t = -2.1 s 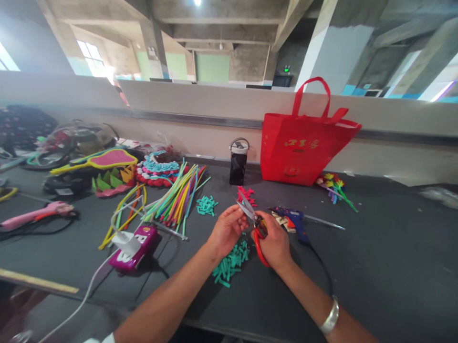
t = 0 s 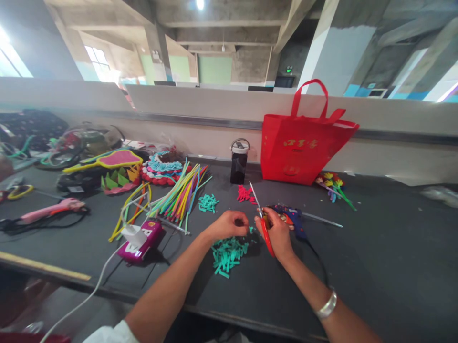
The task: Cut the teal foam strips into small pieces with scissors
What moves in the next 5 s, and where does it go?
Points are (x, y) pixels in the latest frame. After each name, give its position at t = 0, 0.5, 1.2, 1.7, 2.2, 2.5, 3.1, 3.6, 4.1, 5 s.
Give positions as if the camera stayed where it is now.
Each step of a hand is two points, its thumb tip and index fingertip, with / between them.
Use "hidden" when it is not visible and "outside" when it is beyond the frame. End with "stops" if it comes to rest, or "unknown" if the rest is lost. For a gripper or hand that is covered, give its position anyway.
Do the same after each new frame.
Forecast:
red-handled scissors: (263, 221) (261, 225) (266, 221) (267, 220) (264, 222) (262, 223) (265, 221) (264, 223) (257, 226) (254, 225)
short teal foam strip: (250, 229) (250, 225) (253, 223) (253, 220) (250, 220) (251, 225) (253, 222) (253, 226) (237, 197) (241, 205)
left hand: (245, 231)/(248, 232) (246, 227)/(248, 227) (244, 233)/(249, 229) (253, 225)/(251, 227) (246, 225)/(248, 226) (246, 228)/(249, 230) (252, 227)/(252, 226) (255, 227)/(252, 227) (239, 204)/(237, 202) (244, 210)/(243, 208)

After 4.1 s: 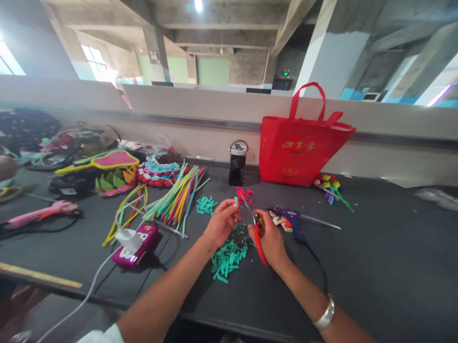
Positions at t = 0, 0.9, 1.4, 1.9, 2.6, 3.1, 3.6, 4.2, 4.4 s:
red-handled scissors: (255, 229) (253, 228) (253, 227) (261, 226) (267, 222) (262, 224) (251, 227) stops
short teal foam strip: (236, 200) (240, 208) (240, 208) (248, 212) (253, 226) (243, 208) (237, 206) stops
left hand: (238, 207)/(236, 205) (243, 213)/(241, 210) (242, 211)/(241, 211) (247, 218)/(245, 219) (251, 226)/(252, 227) (245, 215)/(243, 216) (240, 208)/(239, 210) stops

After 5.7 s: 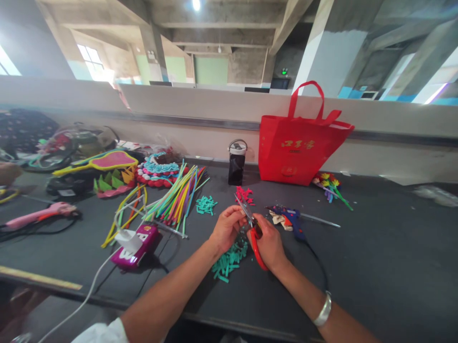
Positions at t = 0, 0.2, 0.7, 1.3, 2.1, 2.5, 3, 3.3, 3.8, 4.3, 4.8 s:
red-handled scissors: (253, 230) (253, 230) (254, 229) (265, 222) (269, 221) (253, 226) (252, 229) (252, 229) (255, 227) (265, 221) (267, 220)
short teal foam strip: (242, 210) (242, 209) (246, 212) (251, 221) (254, 227) (238, 203) (239, 207) (239, 206) (239, 204) (251, 220) (253, 227)
left hand: (245, 213)/(244, 212) (246, 213)/(244, 212) (249, 216)/(247, 216) (252, 224)/(252, 226) (255, 227)/(253, 227) (240, 208)/(238, 210) (242, 210)/(241, 212) (242, 210)/(242, 211) (241, 209)/(241, 212) (252, 223)/(251, 225) (250, 224)/(252, 226)
right hand: (252, 231)/(249, 217) (253, 231)/(249, 217) (253, 231)/(249, 220) (256, 221)/(258, 210) (258, 221)/(259, 210) (251, 226)/(251, 213) (250, 229)/(249, 216) (251, 229)/(249, 217) (252, 225)/(251, 217) (256, 220)/(259, 210) (257, 221)/(259, 210)

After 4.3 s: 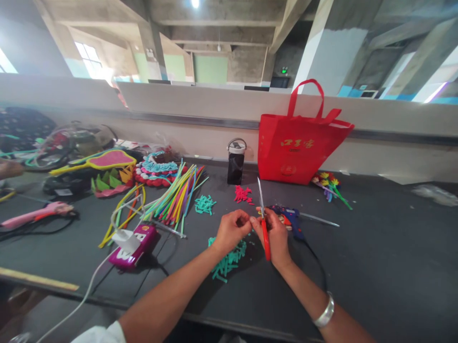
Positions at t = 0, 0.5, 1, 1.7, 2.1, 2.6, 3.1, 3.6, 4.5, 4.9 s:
red-handled scissors: (263, 221) (266, 220) (261, 224) (249, 230) (249, 230) (250, 230) (257, 224) stops
short teal foam strip: (250, 220) (252, 227) (246, 212) (237, 204) (237, 206) (238, 206) (232, 200) (227, 201) (219, 199) (219, 199)
left hand: (250, 222)/(250, 225) (249, 224)/(251, 226) (246, 218)/(244, 219) (238, 208)/(237, 214) (239, 209)/(238, 213) (239, 209)/(238, 213) (233, 205)/(231, 211) (228, 207)/(226, 208) (219, 230)/(221, 232) (220, 244)/(227, 244)
right hand: (254, 220)/(258, 210) (255, 220)/(257, 209) (253, 221)/(255, 211) (249, 231)/(247, 217) (249, 231)/(247, 218) (250, 231)/(246, 219) (251, 222)/(251, 218) (254, 221)/(256, 213) stops

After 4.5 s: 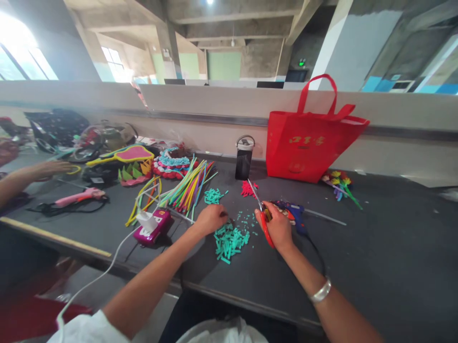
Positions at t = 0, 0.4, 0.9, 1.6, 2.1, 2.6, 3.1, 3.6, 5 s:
red-handled scissors: (263, 213) (261, 214) (265, 213) (257, 220) (268, 212) (264, 214) (261, 216) (262, 216) (252, 221)
short teal foam strip: hidden hidden (247, 213) (247, 215) (252, 214) (252, 216) (250, 216) (248, 212) (237, 197)
left hand: (224, 218)/(226, 220) (225, 230)/(231, 231) (243, 217)/(244, 215) (246, 220)/(245, 218) (245, 220)/(247, 217) (247, 219)/(250, 217) (249, 217)/(248, 219) (245, 213)/(246, 215) (240, 203)/(238, 204)
right hand: (258, 210)/(261, 203) (257, 211)/(260, 203) (257, 213)/(259, 201) (251, 218)/(249, 207) (258, 212)/(259, 202) (257, 213)/(257, 204) (253, 215)/(253, 205) (254, 215)/(257, 202) (254, 222)/(249, 209)

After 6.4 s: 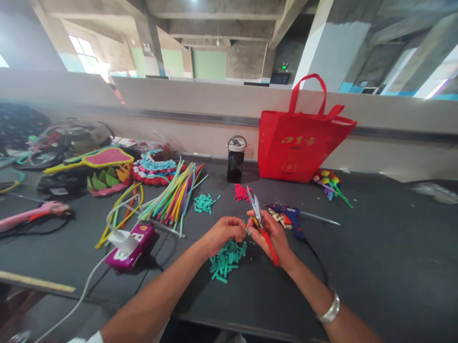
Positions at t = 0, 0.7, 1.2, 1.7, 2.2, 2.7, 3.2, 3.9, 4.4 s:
red-handled scissors: (261, 227) (260, 225) (248, 232) (247, 230) (253, 227) (259, 229) (261, 224) (249, 229) (248, 227)
short teal foam strip: (246, 228) (248, 221) (234, 205) (234, 206) (234, 209) (245, 225) (248, 226) (234, 209) (234, 211)
left hand: (245, 233)/(246, 234) (244, 226)/(244, 226) (235, 212)/(233, 211) (236, 212)/(234, 211) (236, 214)/(235, 214) (244, 232)/(244, 232) (245, 230)/(249, 229) (234, 210)/(235, 210) (235, 211)/(236, 212)

